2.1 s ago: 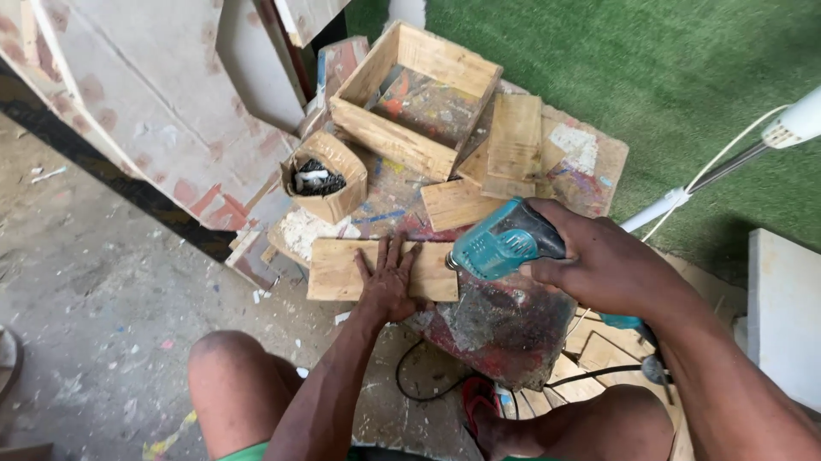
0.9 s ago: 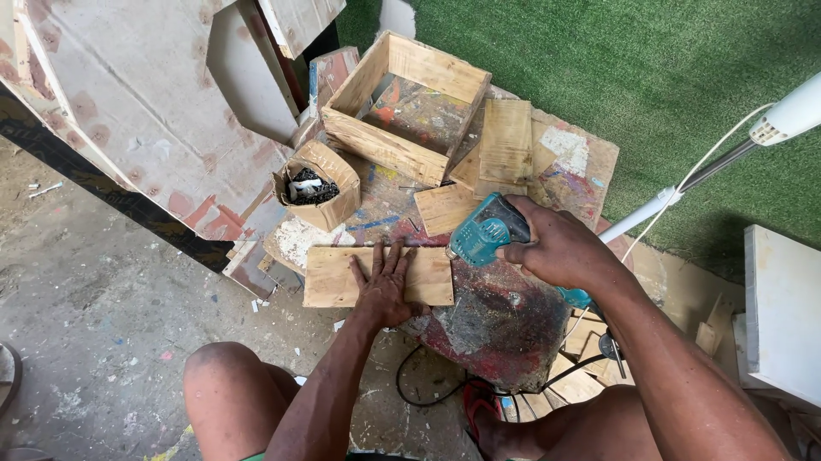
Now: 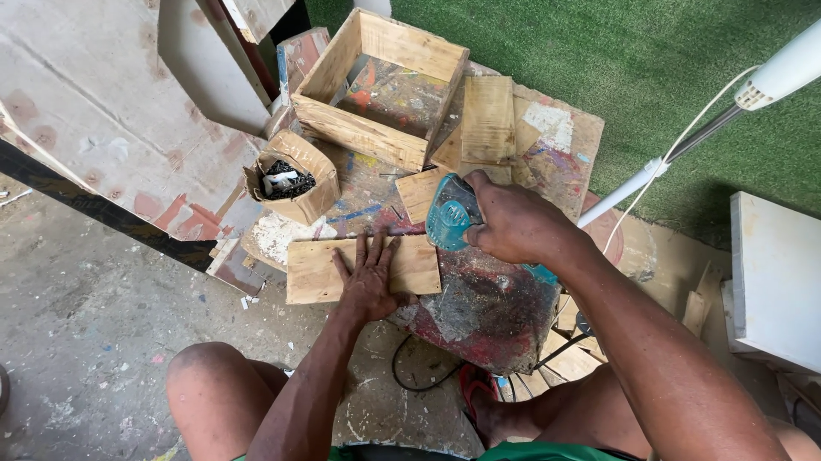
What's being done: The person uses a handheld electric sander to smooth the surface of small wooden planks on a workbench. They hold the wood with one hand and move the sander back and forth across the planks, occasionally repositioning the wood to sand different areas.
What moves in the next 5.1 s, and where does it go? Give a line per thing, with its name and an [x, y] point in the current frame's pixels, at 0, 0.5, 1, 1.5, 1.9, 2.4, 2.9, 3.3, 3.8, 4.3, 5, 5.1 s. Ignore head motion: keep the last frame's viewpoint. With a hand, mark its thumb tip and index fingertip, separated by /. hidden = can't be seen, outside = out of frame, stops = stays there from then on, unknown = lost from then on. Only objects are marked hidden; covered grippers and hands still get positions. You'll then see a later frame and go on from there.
teal handheld power tool: [454, 214] [457, 213] [455, 215] [455, 215] [450, 222] [451, 227] [513, 268] [524, 273] [538, 262] [543, 265] [514, 253] [498, 249]
wide light wooden plank: [363, 269] [364, 268] [366, 268] [367, 267] [366, 267] [357, 272] [355, 284] [377, 298] [407, 312] [394, 328] [361, 298] [360, 294]
left hand: [415, 303]/[398, 241] [415, 301]/[398, 240] [414, 302]/[400, 240] [415, 302]/[398, 239] [415, 302]/[399, 240] [413, 305]/[400, 242] [406, 310]/[401, 245] [422, 321]/[425, 260] [416, 306]/[422, 270] [429, 276]/[390, 239] [409, 320]/[415, 260] [421, 312]/[410, 250]
right hand: [470, 227]/[468, 177] [472, 229]/[472, 180] [473, 230]/[472, 178] [468, 229]/[469, 176] [466, 241]/[462, 186] [468, 250]/[460, 192] [527, 295]/[523, 228] [539, 299]/[537, 231] [559, 298]/[561, 226] [564, 301]/[565, 231] [531, 284]/[531, 218] [516, 278]/[517, 215]

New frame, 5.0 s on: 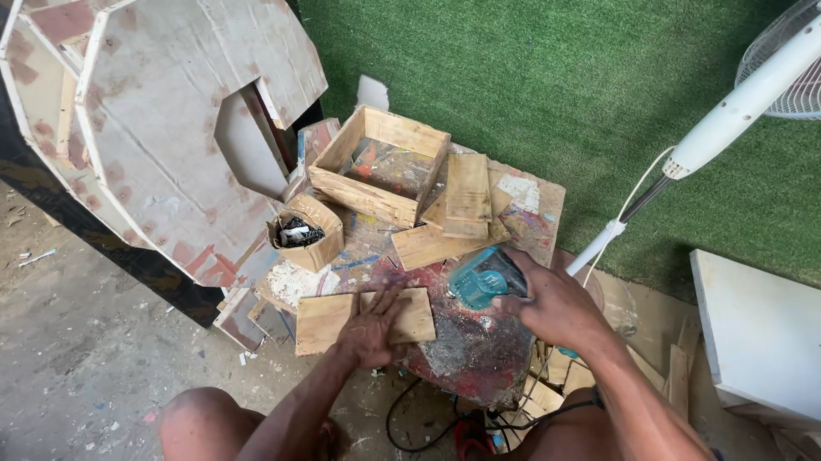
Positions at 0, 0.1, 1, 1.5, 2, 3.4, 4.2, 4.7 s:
teal handheld power tool: [488, 278] [476, 276] [457, 266] [442, 260] [439, 257] [432, 257] [434, 260] [438, 257]
small cardboard box of screws: [307, 233] [307, 233] [307, 233] [307, 233] [307, 233] [291, 252] stops
left hand: [405, 354]/[410, 300] [416, 346]/[406, 292] [415, 349]/[404, 291] [416, 350]/[406, 292] [386, 324]/[379, 302] [249, 271]/[260, 257] [302, 302]/[300, 258] [419, 342]/[397, 297]
right hand: [501, 301]/[500, 251] [490, 297]/[489, 250] [462, 280]/[464, 235] [449, 272]/[451, 235] [448, 271]/[453, 233] [443, 270]/[448, 230] [444, 274]/[448, 233] [448, 272]/[454, 230]

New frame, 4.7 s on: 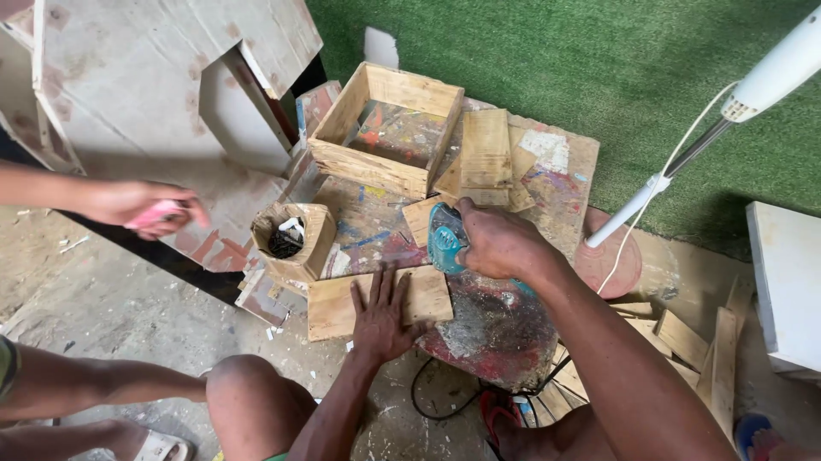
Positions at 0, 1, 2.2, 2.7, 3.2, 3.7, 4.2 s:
left hand: [434, 325]/[409, 276] [433, 330]/[410, 276] [446, 324]/[439, 272] [441, 328]/[427, 270] stops

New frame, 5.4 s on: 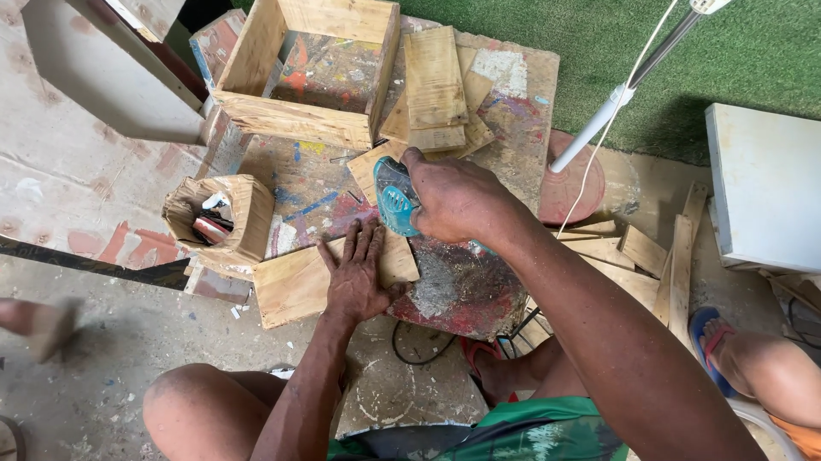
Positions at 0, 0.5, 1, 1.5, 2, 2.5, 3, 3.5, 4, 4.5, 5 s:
teal handheld power tool: [396, 197] [394, 199] [392, 204] [414, 213] [426, 238] [427, 241] [423, 242] stops
left hand: [405, 289]/[382, 229] [404, 290]/[382, 229] [409, 288]/[385, 229] [408, 289]/[384, 227] [405, 267]/[383, 226] [406, 268]/[383, 228] [406, 269]/[384, 228] [402, 292]/[384, 228] stops
right hand: [416, 212]/[414, 173] [415, 220]/[412, 177] [409, 223]/[401, 173] [438, 239]/[427, 176] [451, 263]/[438, 206] [448, 262]/[435, 205] [440, 265]/[435, 215] [439, 264]/[432, 219] [437, 265]/[434, 218] [435, 267]/[429, 224] [440, 267]/[437, 223]

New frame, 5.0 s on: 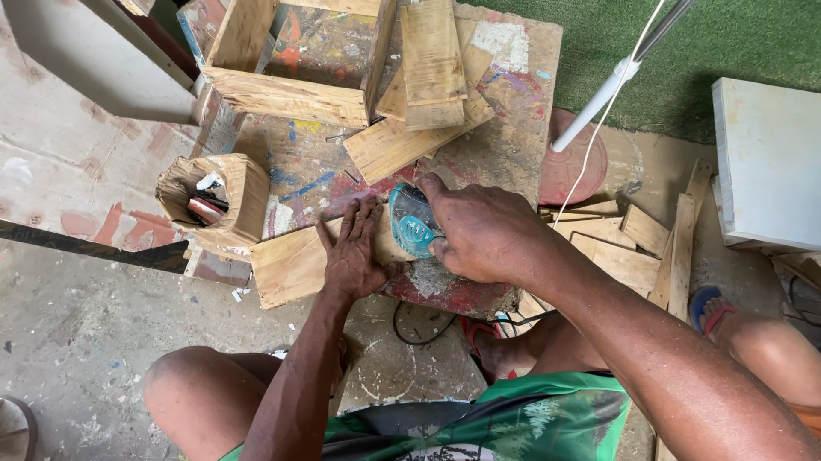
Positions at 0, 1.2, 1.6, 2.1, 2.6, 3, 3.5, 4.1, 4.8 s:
teal handheld power tool: [413, 220] [413, 228] [412, 226] [404, 227] [506, 198] [506, 200] [506, 194] [488, 210] [479, 209]
wide light wooden plank: [331, 256] [330, 256] [333, 253] [333, 248] [333, 251] [334, 235] [294, 52] [286, 59] [286, 59]
yellowish wooden plank: [432, 50] [432, 50] [432, 50] [432, 50] [432, 50] [432, 50] [432, 50] [422, 52] [336, 241]
left hand: [401, 268]/[382, 207] [401, 268]/[381, 205] [392, 272]/[380, 207] [394, 270]/[378, 207] [386, 276]/[376, 199] [357, 260]/[358, 203] [370, 68]/[361, 34] [457, 75]/[419, 71] [283, 309]/[300, 255]
right hand: [436, 243]/[433, 198] [437, 245]/[424, 191] [443, 250]/[426, 196] [429, 259]/[411, 213] [520, 241]/[521, 153] [517, 229]/[515, 159] [512, 223]/[512, 163] [494, 240]/[494, 182] [488, 236]/[493, 168]

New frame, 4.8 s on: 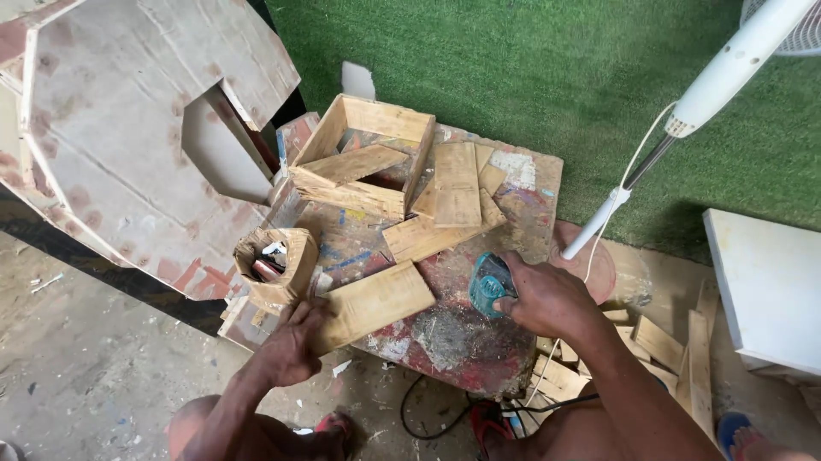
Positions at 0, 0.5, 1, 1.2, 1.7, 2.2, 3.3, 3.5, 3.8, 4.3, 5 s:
teal handheld power tool: [491, 284] [490, 287] [476, 290] [462, 296] [463, 301] [461, 302] [453, 298] [455, 298] [452, 301] stops
left hand: [313, 362]/[335, 315] [418, 325]/[398, 279] [429, 343]/[403, 289] stops
right hand: [498, 307]/[504, 254] [504, 308]/[501, 260] [491, 311]/[483, 260] [473, 319]/[467, 268] [470, 318]/[468, 269] [470, 320]/[466, 274] [470, 319]/[467, 271] [469, 321]/[468, 269] [465, 322]/[466, 278] stops

